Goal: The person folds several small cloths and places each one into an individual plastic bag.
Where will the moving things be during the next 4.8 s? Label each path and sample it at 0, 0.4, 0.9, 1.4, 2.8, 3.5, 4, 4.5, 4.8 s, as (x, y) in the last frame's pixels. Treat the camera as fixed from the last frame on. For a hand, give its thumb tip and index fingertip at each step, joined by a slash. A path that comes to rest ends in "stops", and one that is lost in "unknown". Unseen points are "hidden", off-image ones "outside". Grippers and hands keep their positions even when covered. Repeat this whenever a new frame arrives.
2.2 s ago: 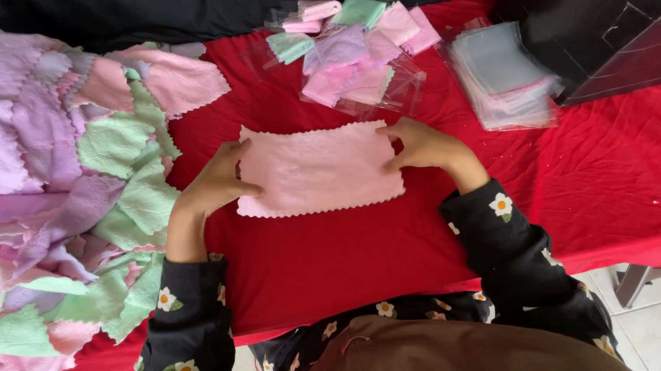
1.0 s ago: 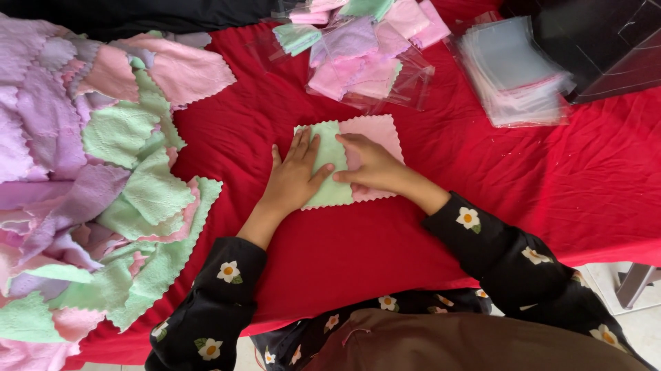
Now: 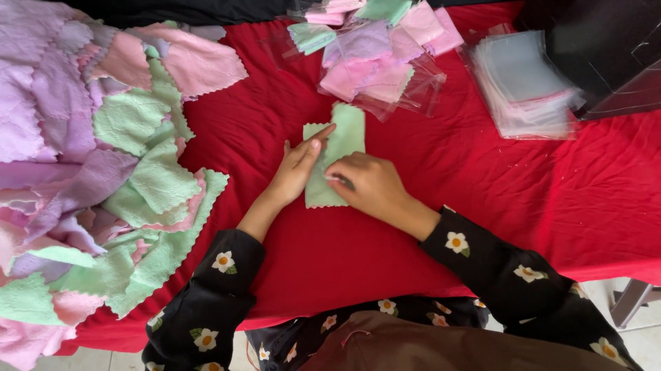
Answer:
green and pink two-sided cloth: (335, 157) (331, 160) (333, 162) (335, 160) (344, 155) stops
clear plastic bag: hidden hidden hidden hidden hidden hidden (523, 73) (476, 41) (342, 87)
left hand: (317, 140)/(334, 126) (306, 132)/(318, 133) (298, 149)/(305, 118) (314, 189)/(321, 176) (350, 168)/(359, 161) (352, 171)/(360, 146) (353, 172)/(359, 147) (354, 171)/(357, 145) (347, 158)/(335, 121)
right hand: (334, 179)/(330, 177) (321, 194)/(319, 196) (352, 159)/(333, 156) (362, 170)/(340, 161) (354, 147)/(356, 130) (448, 84)/(464, 71) (504, 92)/(526, 87) (446, 83)/(476, 49) (349, 147)/(358, 103)

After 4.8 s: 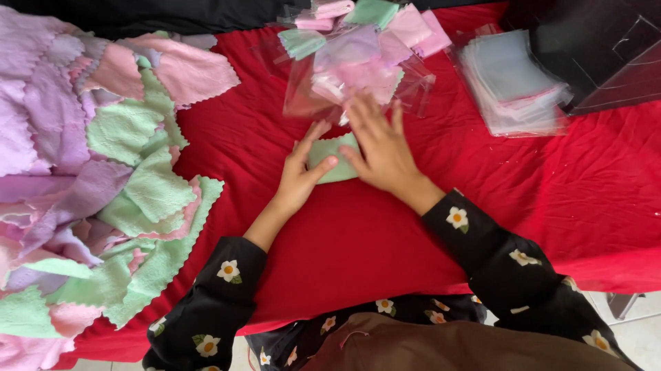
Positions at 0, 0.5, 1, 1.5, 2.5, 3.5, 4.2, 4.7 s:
green and pink two-sided cloth: (335, 159) (333, 160) (333, 160) (348, 162) (340, 149) (342, 149) (353, 132) (357, 125)
clear plastic bag: (328, 88) (280, 113) (281, 107) (256, 107) (268, 108) (278, 107) (289, 119) (294, 120)
left hand: (336, 158)/(323, 121) (299, 136)/(308, 129) (301, 132)/(305, 126) (275, 122)/(273, 117) (287, 127)/(291, 119) (303, 136)/(307, 130) (314, 141)/(320, 129) (311, 139)/(323, 130)
right hand: (338, 146)/(345, 103) (340, 148)/(359, 98) (346, 130)/(338, 118) (348, 166)/(353, 151) (346, 135)/(341, 131) (348, 134)/(342, 128) (364, 118)/(362, 108) (352, 137)/(389, 79)

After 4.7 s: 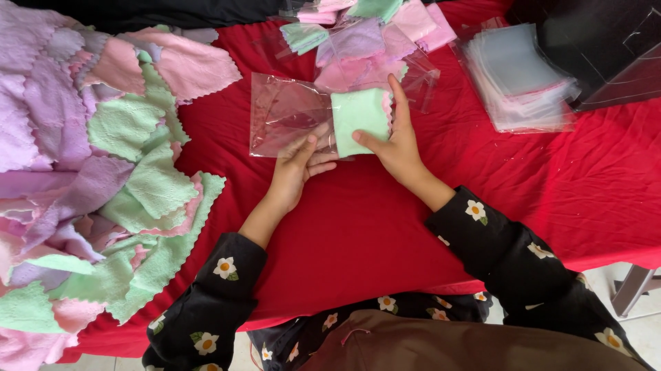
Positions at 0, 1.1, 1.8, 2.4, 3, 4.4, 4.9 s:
green and pink two-sided cloth: (362, 122) (341, 131) (333, 127) (328, 133) (335, 136) (326, 135) (322, 135)
clear plastic bag: (297, 116) (283, 105) (290, 106) (292, 113) (301, 119) (302, 121) (320, 135)
left hand: (314, 135)/(326, 127) (326, 140)/(316, 118) (336, 149)/(336, 128) (331, 143)/(330, 130) (334, 147)/(328, 135) (328, 139)/(319, 124) (328, 141)/(322, 127)
right hand: (355, 134)/(394, 75) (360, 126)/(349, 135) (370, 118)/(341, 129) (355, 139)/(343, 144) (347, 139)/(343, 133) (339, 152)/(332, 145) (336, 151)/(331, 138)

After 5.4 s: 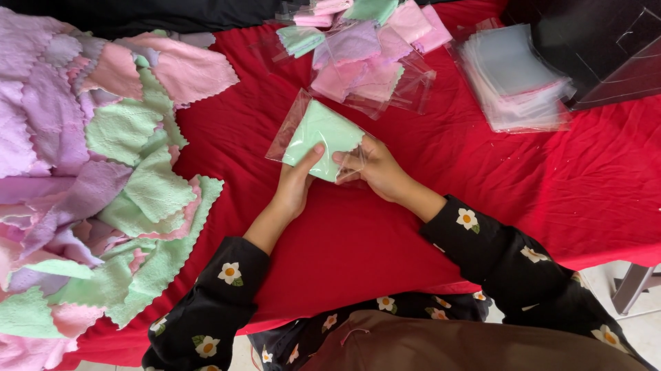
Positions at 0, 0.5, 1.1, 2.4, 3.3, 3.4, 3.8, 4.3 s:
green and pink two-sided cloth: (323, 140) (329, 141) (326, 154) (314, 173) (343, 142) (349, 100) outside outside
clear plastic bag: (320, 139) (330, 141) (326, 154) (323, 175) (347, 139) (354, 100) outside outside
left hand: (328, 140)/(321, 131) (276, 130)/(255, 105) (258, 124)/(273, 119) (348, 172)/(355, 168) (312, 135)/(309, 126) (306, 132)/(304, 123) (377, 194)/(378, 189) (497, 352)/(494, 345)
right hand: (341, 160)/(336, 143) (346, 157)/(343, 139) (340, 166)/(334, 146) (343, 184)/(337, 188) (367, 131)/(365, 126) (382, 108)/(382, 102) (379, 105)/(384, 95) (383, 106)/(386, 107)

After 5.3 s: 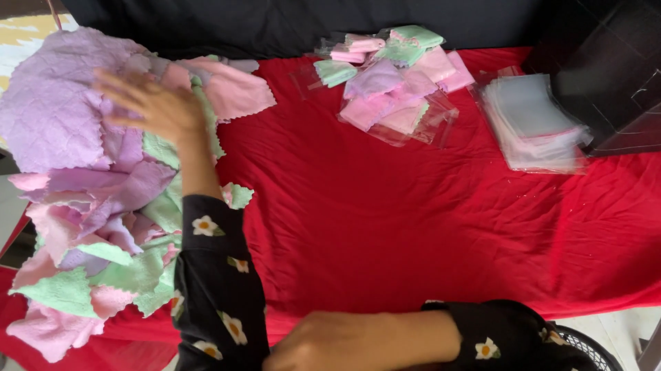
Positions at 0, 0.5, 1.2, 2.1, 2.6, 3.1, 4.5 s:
lilac and pink two-sided cloth: (54, 113) (51, 102) (388, 173) (360, 164) (366, 173) (360, 186) (382, 190)
left hand: (180, 87)/(130, 74) (127, 93)/(77, 85) (399, 219)/(420, 217) (315, 146)/(308, 139) (309, 150)/(287, 120) (293, 205)/(294, 163) (356, 186)/(343, 162)

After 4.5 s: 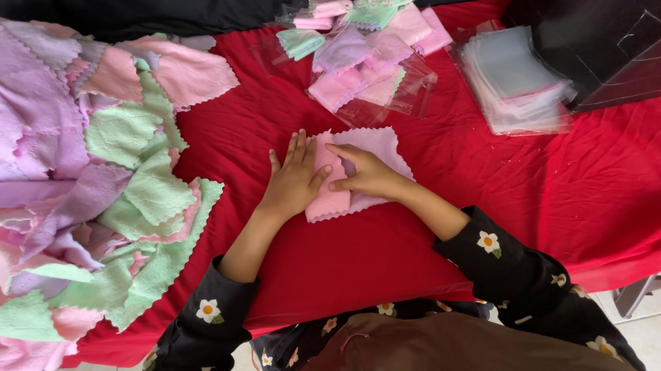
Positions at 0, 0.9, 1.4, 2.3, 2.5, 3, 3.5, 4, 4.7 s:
lilac and pink two-sided cloth: (353, 172) (355, 168) (350, 168) (323, 172) (322, 171) (318, 172) (320, 173) (325, 176) (326, 161)
left hand: (331, 167)/(315, 142) (348, 219)/(345, 186) (349, 222)/(339, 213) (301, 132)/(314, 146) (299, 133)/(314, 144) (290, 131)/(306, 143) (291, 150)/(294, 138) (297, 213)/(314, 191) (323, 171)/(310, 153)
right hand: (329, 190)/(326, 145) (392, 176)/(397, 155) (388, 165)/(375, 144) (318, 210)/(309, 195) (317, 201)/(313, 200) (305, 199)/(304, 202) (316, 190)/(306, 182) (354, 174)/(333, 176) (338, 149)/(341, 150)

